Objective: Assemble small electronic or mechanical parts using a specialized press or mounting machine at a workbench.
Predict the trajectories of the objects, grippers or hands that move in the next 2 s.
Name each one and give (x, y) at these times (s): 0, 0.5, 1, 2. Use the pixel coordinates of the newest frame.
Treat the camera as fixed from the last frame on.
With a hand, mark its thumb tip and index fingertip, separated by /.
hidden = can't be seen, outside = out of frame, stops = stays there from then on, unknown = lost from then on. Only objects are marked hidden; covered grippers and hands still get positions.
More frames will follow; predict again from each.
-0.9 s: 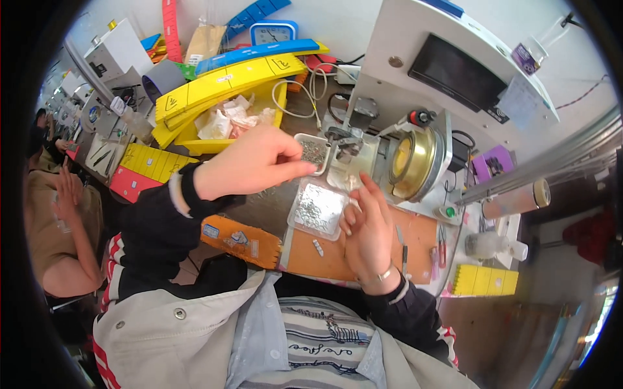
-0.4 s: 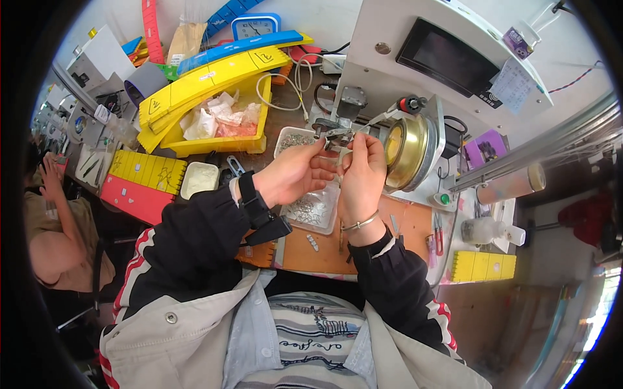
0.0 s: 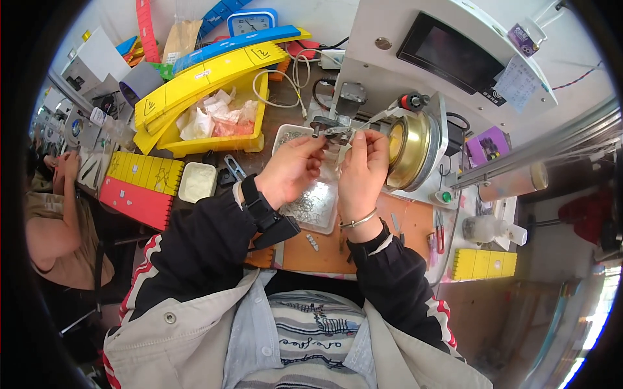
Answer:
translucent white tape backing strip: (345, 152) (355, 133) (354, 170) (533, 255)
left hand: (321, 135)/(331, 146) (350, 131)/(349, 121) (347, 170)/(349, 165) (344, 173)/(350, 172)
right hand: (359, 135)/(356, 136) (362, 134)/(357, 137) (358, 169)/(354, 171) (534, 260)/(530, 253)

